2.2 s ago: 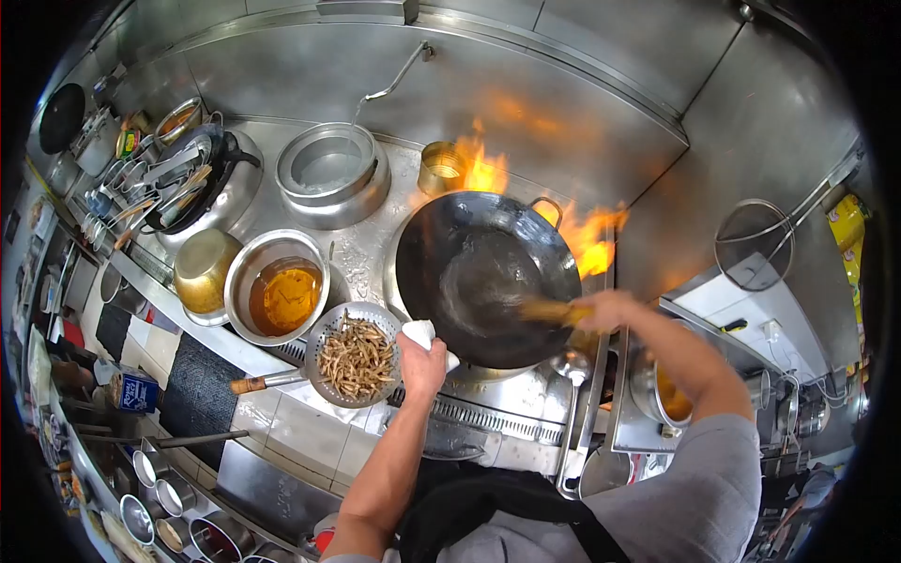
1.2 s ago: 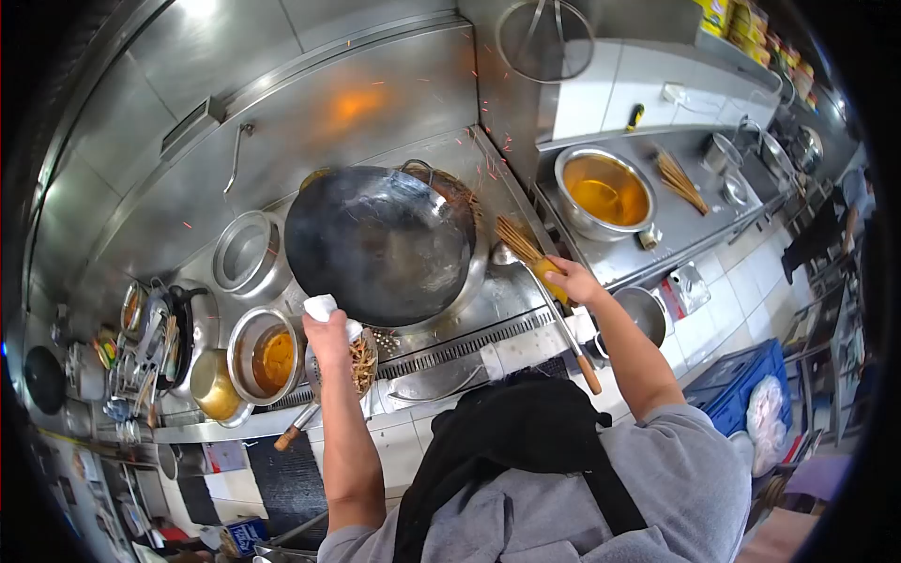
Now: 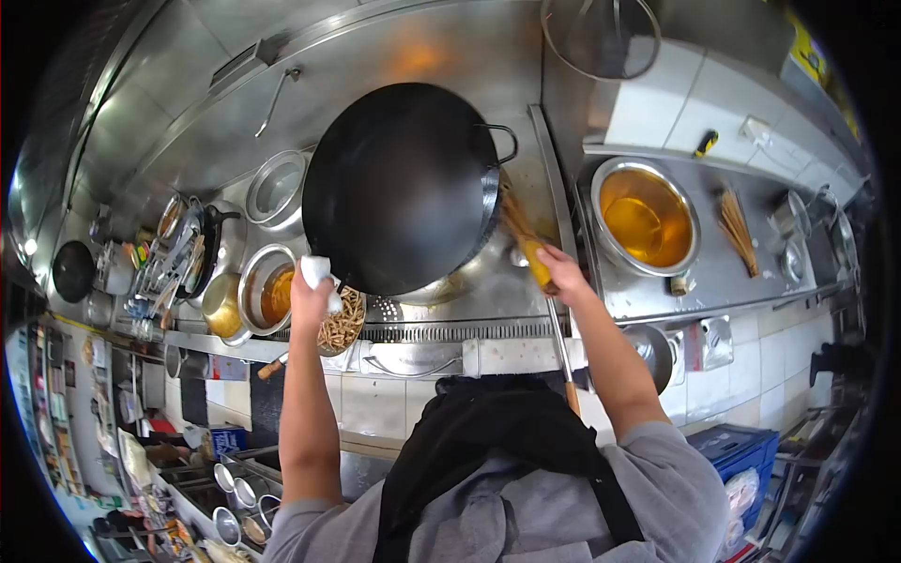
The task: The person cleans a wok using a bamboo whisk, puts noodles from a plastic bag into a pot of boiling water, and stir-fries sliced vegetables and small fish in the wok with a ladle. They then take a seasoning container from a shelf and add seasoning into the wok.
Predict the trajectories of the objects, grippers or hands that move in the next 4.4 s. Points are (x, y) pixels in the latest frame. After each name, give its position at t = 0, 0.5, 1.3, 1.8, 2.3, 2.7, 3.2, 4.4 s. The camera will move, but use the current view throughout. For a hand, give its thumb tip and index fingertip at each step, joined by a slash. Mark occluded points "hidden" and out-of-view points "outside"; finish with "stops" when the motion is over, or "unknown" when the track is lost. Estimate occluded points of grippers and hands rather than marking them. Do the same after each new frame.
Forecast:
black wok: (401, 189) (387, 208) (390, 208) (390, 208) (390, 208) (390, 208) hidden hidden
bamboo whisk with yellow handle: (525, 236) (504, 326) (494, 327) (494, 327) (494, 327) hidden hidden hidden
white cloth: (318, 273) (365, 268) (367, 352) (359, 368) (355, 365) (355, 365) hidden hidden
left hand: (329, 281)/(321, 266) (361, 271)/(362, 270) (359, 367)/(356, 347) (360, 383)/(333, 366) (325, 507)/(312, 496) (276, 482)/(270, 473) (228, 451)/(225, 446) (147, 440)/(150, 443)
right hand: (538, 251)/(534, 246) (516, 343)/(524, 325) (530, 366)/(524, 345) (514, 392)/(520, 391) (424, 433)/(420, 423) (280, 385)/(274, 375) (220, 354)/(217, 348) (155, 372)/(157, 372)

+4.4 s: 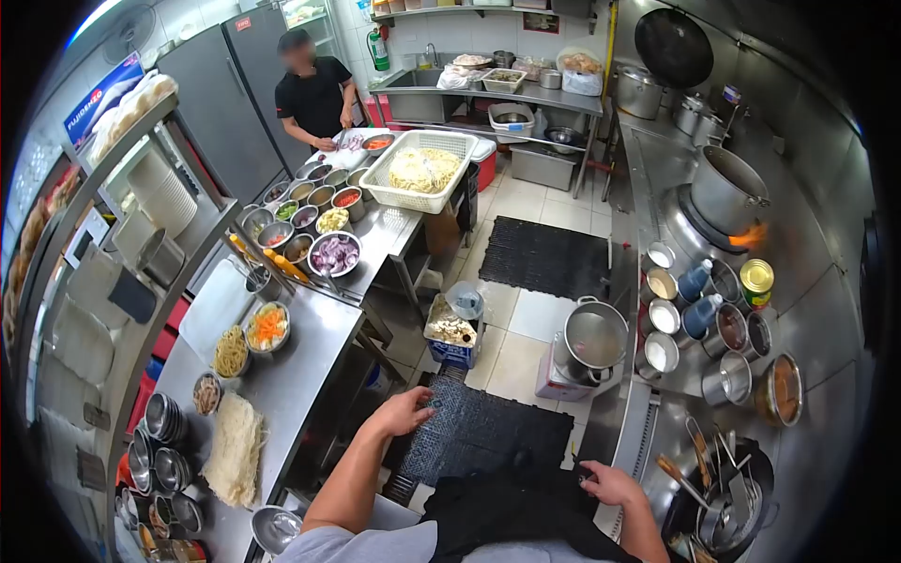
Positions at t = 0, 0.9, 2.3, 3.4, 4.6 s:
left hand: (434, 412)/(429, 395) (410, 381)/(410, 381) (483, 274)/(491, 272) (501, 146)/(505, 147) (437, 150)/(430, 147)
right hand: (584, 486)/(585, 465) (573, 256)/(573, 236) (585, 408)/(582, 399) (592, 250)/(588, 249) (563, 133)/(559, 132)

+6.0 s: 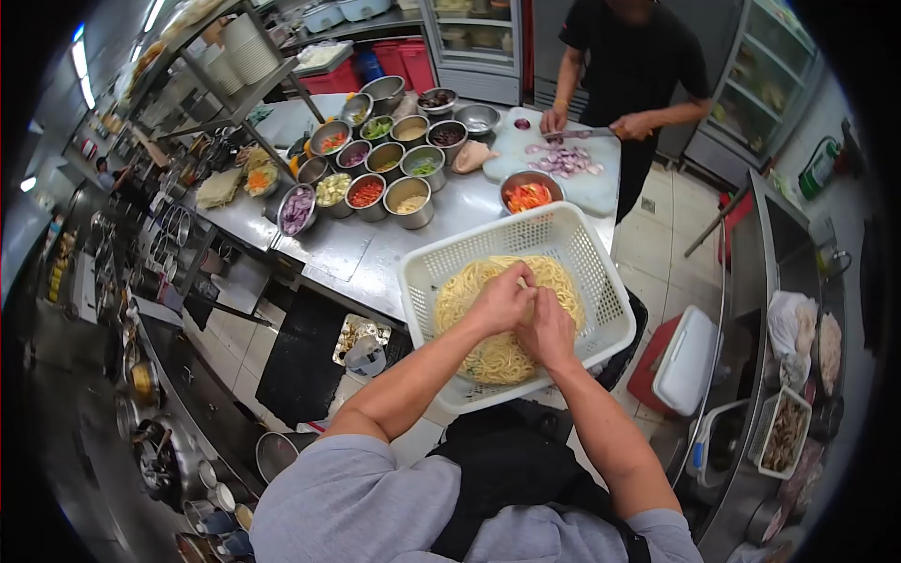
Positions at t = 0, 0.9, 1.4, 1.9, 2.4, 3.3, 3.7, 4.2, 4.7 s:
bundle of yellow noodles: (507, 318) (493, 301) (495, 297) (490, 301) (498, 302) (495, 299) (496, 298) (496, 295) (487, 293)
clear plastic noodle bag: (507, 315) (502, 297) (498, 303) (497, 308) (495, 308) (497, 299) (498, 299) (499, 294) (493, 302)
left hand: (531, 290)/(528, 285) (514, 336)/(518, 318) (524, 348)/(514, 336) (518, 352)/(493, 332) (503, 355)/(501, 341) (506, 337)/(503, 334) (501, 350)/(500, 319) (503, 333)/(503, 303) (467, 341)/(473, 309)
right hand: (520, 318)/(533, 293) (545, 310)/(543, 282) (626, 390)/(620, 367) (681, 369)/(679, 348) (501, 355)/(508, 337) (519, 319)/(526, 308) (525, 339)/(528, 322) (517, 343)/(518, 323) (545, 313)/(543, 309)

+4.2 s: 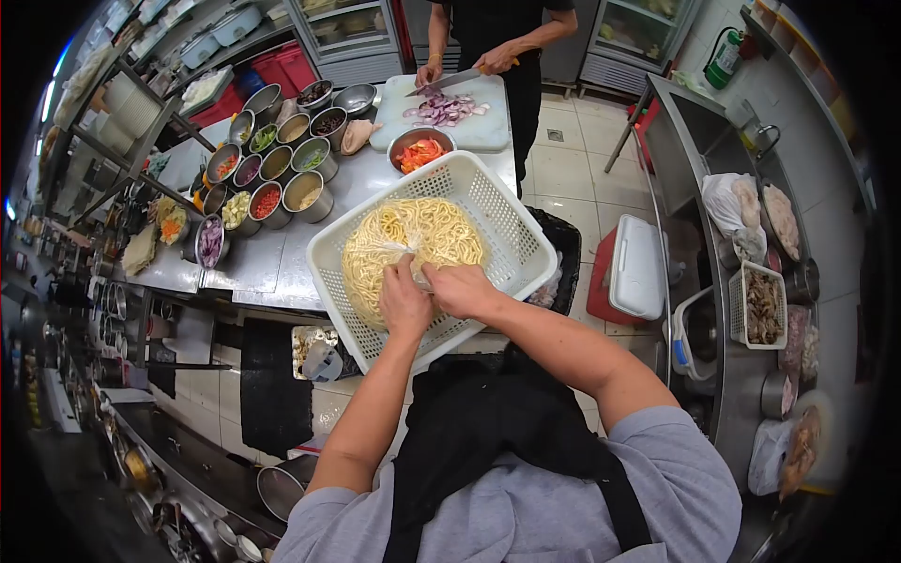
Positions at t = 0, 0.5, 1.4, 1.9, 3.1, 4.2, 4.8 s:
bundle of yellow noodles: (412, 256) (411, 258) (417, 272) (413, 271) (406, 282) (372, 262) (397, 494)
clear plastic noodle bag: (411, 252) (415, 263) (411, 255) (428, 239) (335, 280) (202, 280) outside
left hand: (421, 287)/(410, 256) (389, 305)/(384, 273) (426, 238)/(426, 221) (422, 222)/(424, 214) (315, 270)/(301, 271) (159, 335)/(194, 278) outside
right hand: (438, 291)/(433, 272) (457, 253)/(454, 250) (411, 220)/(407, 212) (459, 241)/(465, 240) (464, 245)/(474, 234) (485, 176)/(439, 189) (415, 500)/(384, 517)

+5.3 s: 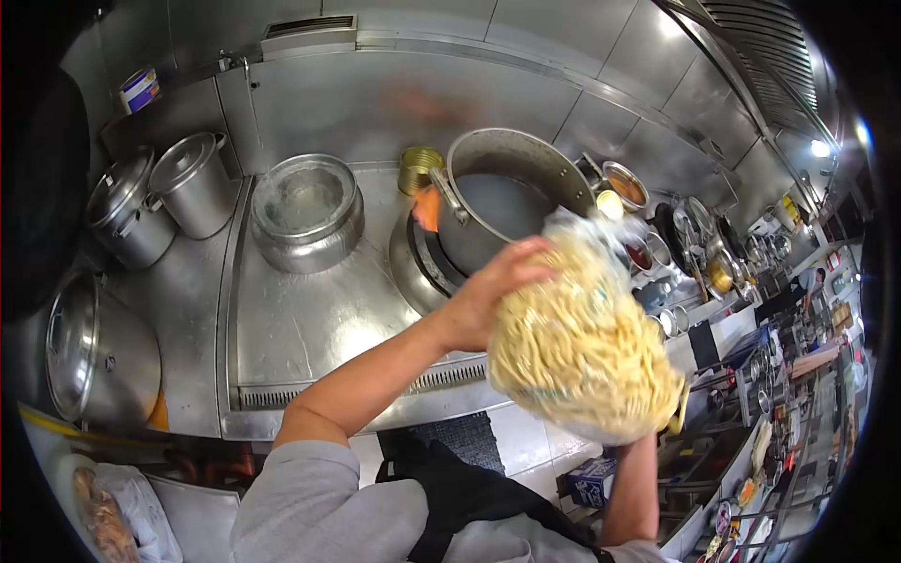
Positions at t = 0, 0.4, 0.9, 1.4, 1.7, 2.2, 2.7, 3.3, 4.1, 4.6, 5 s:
bundle of yellow noodles: (584, 352) (563, 169) (533, 191) (518, 208) (506, 208) (506, 208) (506, 208) (506, 208) (506, 208) (506, 208) hidden
clear plastic noodle bag: (586, 303) (564, 177) (545, 179) (529, 189) (540, 187) (658, 196) (609, 499) outside hidden hidden hidden
left hand: (542, 338)/(559, 273) (510, 178)/(481, 133) (516, 158)/(506, 161) (485, 174)/(475, 179) (521, 145)/(514, 141) (697, 164)/(682, 166) (612, 484)/(620, 472) (577, 475)/(583, 467) (610, 417)/(607, 410) (664, 401)/(661, 396) (687, 367)/(682, 363)
right hand: (676, 362)/(651, 332) (649, 199)/(632, 190) (591, 179)/(578, 180) (573, 183)/(566, 191) (585, 151)/(583, 160) (638, 229)/(665, 201) (601, 523)/(606, 514) outside (613, 494)/(615, 490) (655, 483)/(651, 483) (705, 419)/(702, 418)

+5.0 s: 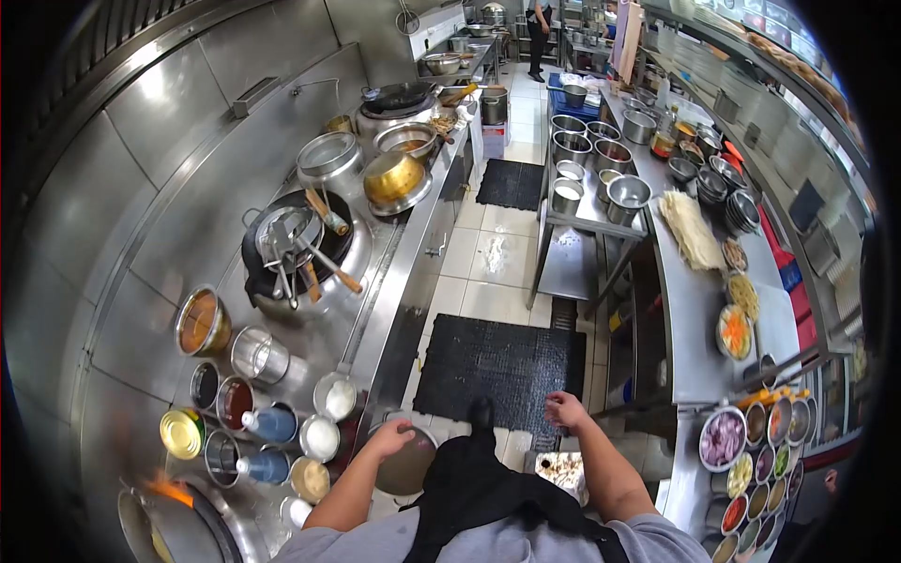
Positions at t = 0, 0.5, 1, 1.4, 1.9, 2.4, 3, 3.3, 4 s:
left hand: (415, 433)/(411, 424) (469, 258)/(466, 254) (457, 167)/(456, 168) (353, 133)/(350, 134) (333, 150)/(334, 154) (348, 124)/(350, 125) (404, 106)/(402, 106) (433, 105)/(432, 106) (436, 72)/(435, 72)
right hand: (548, 403)/(545, 399) (563, 318)/(561, 318) (513, 191)/(508, 193) (486, 132)/(482, 135) (374, 120)/(372, 122) (369, 121)/(370, 124) (488, 107)/(487, 109) (510, 97)/(508, 98) (493, 83)/(489, 79)

